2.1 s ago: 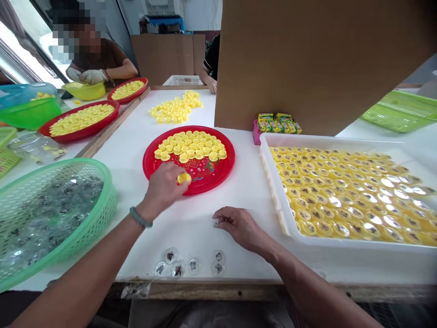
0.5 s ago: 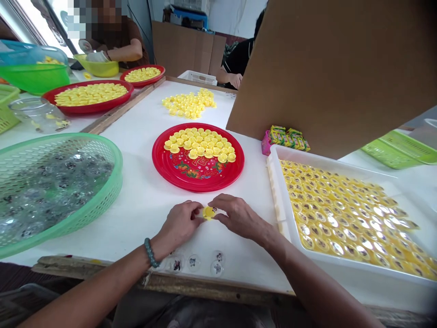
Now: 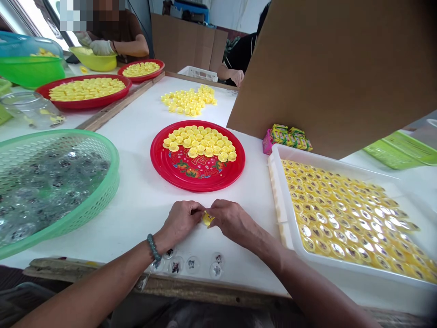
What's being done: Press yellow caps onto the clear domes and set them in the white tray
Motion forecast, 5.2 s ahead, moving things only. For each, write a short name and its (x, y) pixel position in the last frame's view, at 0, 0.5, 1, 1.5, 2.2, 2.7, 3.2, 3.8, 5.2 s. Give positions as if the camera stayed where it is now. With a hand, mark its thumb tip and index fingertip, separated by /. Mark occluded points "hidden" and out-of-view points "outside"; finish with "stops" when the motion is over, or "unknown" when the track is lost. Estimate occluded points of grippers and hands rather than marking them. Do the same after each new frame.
yellow plastic cap: (208, 219) (210, 223) (236, 205) stops
yellow plastic cap: hidden hidden hidden hidden (209, 214) (207, 214) (207, 214) (207, 214) (215, 221)
clear dome with picture: (208, 219) (210, 223) (236, 203) (235, 205) (235, 205) (235, 205) (235, 205) (235, 205) hidden
clear dome with picture: (216, 271) (216, 271) (216, 271) (216, 271) (229, 243) (222, 234) (220, 226) (215, 232) (215, 220)
left hand: (201, 212)/(208, 213) (211, 216)/(208, 218) (202, 157)/(198, 153) (194, 151)/(192, 144) (211, 215)/(212, 210) (222, 235)/(222, 237) (219, 228)/(218, 228) (209, 224)/(212, 226) (217, 223)/(217, 219)
right hand: (213, 220)/(209, 220) (213, 223)/(210, 225) (238, 208)/(234, 201) (233, 264)/(214, 258) (229, 242)/(234, 245) (225, 233)/(228, 234) (224, 228)/(226, 226) (218, 240)/(215, 228) (220, 221)/(219, 227)

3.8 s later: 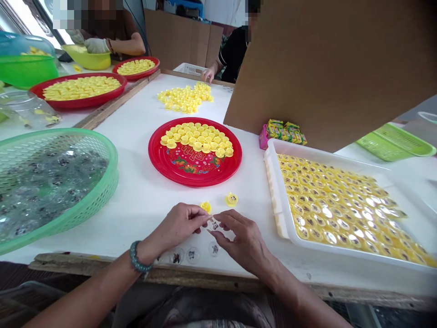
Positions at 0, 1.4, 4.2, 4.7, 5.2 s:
yellow plastic cap: (206, 208) (214, 215) hidden hidden hidden
clear dome with picture: (214, 224) (214, 214) hidden hidden hidden
right hand: (216, 231)/(213, 220) (218, 215)/(217, 220) (418, 219)/(417, 220) unknown

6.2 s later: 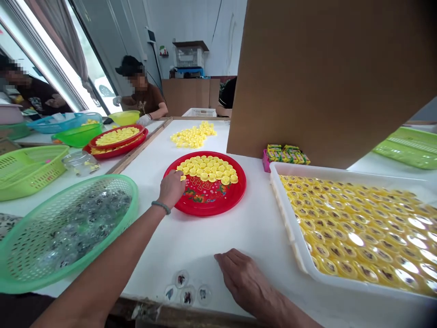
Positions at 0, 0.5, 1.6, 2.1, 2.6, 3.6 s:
yellow plastic cap: hidden (184, 174) (216, 238) (215, 240) (214, 242) (219, 240)
clear dome with picture: (224, 271) (227, 257) (233, 244) (227, 250) (227, 247) (222, 240)
left hand: (185, 180)/(184, 175) (185, 178)/(182, 173) (225, 242)/(212, 238) (226, 246)/(224, 245) (210, 234)/(213, 234) (216, 235)/(219, 237)
right hand: (227, 270)/(218, 272) (231, 253)/(228, 258) (238, 244)/(241, 244) (228, 257)/(226, 249) (219, 254)/(219, 246) (224, 243)/(217, 240)

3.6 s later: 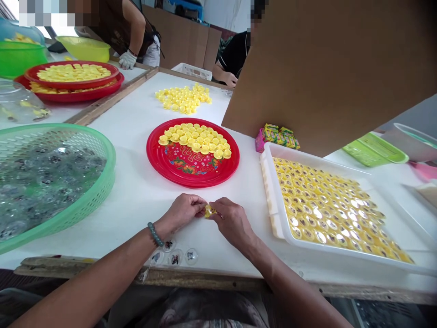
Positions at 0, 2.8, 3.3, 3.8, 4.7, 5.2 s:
yellow plastic cap: (210, 210) (402, 229) hidden hidden hidden hidden
clear dome with picture: (210, 210) (404, 228) hidden hidden hidden hidden
right hand: (214, 214)/(208, 211) (400, 226)/(404, 225) (402, 222)/(406, 222) (355, 206)/(344, 195) (247, 208)/(235, 203) (226, 222)/(218, 219)

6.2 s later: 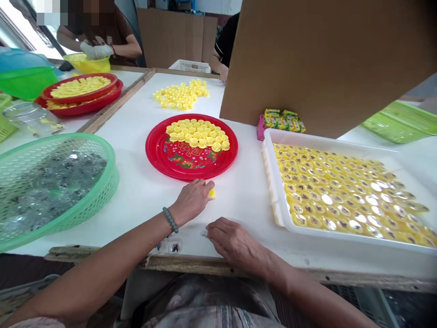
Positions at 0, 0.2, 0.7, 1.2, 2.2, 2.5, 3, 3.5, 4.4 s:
yellow plastic cap: hidden (204, 196) (198, 198) (198, 198) (206, 227) (211, 222) stops
clear dome with picture: (205, 233) (221, 222) (220, 211) (215, 225) (222, 225) (223, 227) (216, 221) stops
left hand: (213, 198)/(212, 192) (210, 200)/(212, 186) (221, 211)/(222, 209) (216, 221)/(215, 223) (202, 234)/(217, 221) (217, 231)/(217, 221) (212, 222)/(216, 221) (210, 223)/(215, 219) (218, 222)/(212, 216)
right hand: (213, 240)/(209, 242) (224, 223)/(223, 228) (224, 214)/(224, 218) (218, 229)/(213, 214) (224, 234)/(221, 221) (231, 230)/(220, 222) (221, 225)/(212, 223) (221, 224)/(211, 225) (216, 225)/(215, 225)

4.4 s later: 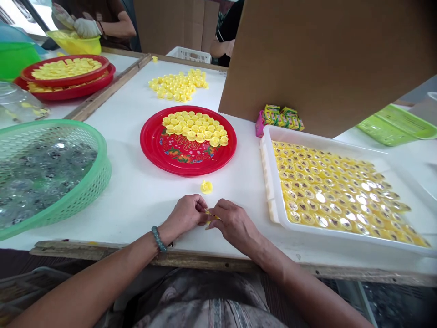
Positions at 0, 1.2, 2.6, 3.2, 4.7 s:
yellow plastic cap: (206, 187) (206, 187) (206, 187) (206, 187) (216, 200)
yellow plastic cap: (210, 218) (233, 194) stops
clear dome with picture: (210, 218) (233, 194) (233, 194) hidden hidden
clear dome with picture: hidden (194, 219) hidden (206, 216) (206, 216)
clear dome with picture: hidden hidden (217, 206) (214, 202) (216, 198)
left hand: (215, 218)/(209, 212) (189, 216)/(190, 211) (216, 208)/(214, 209) (212, 205)/(214, 201) (213, 198)/(214, 191)
right hand: (213, 221)/(211, 220) (196, 226)/(189, 209) (220, 209)/(222, 206) (221, 208)/(219, 202) (223, 201)/(215, 201)

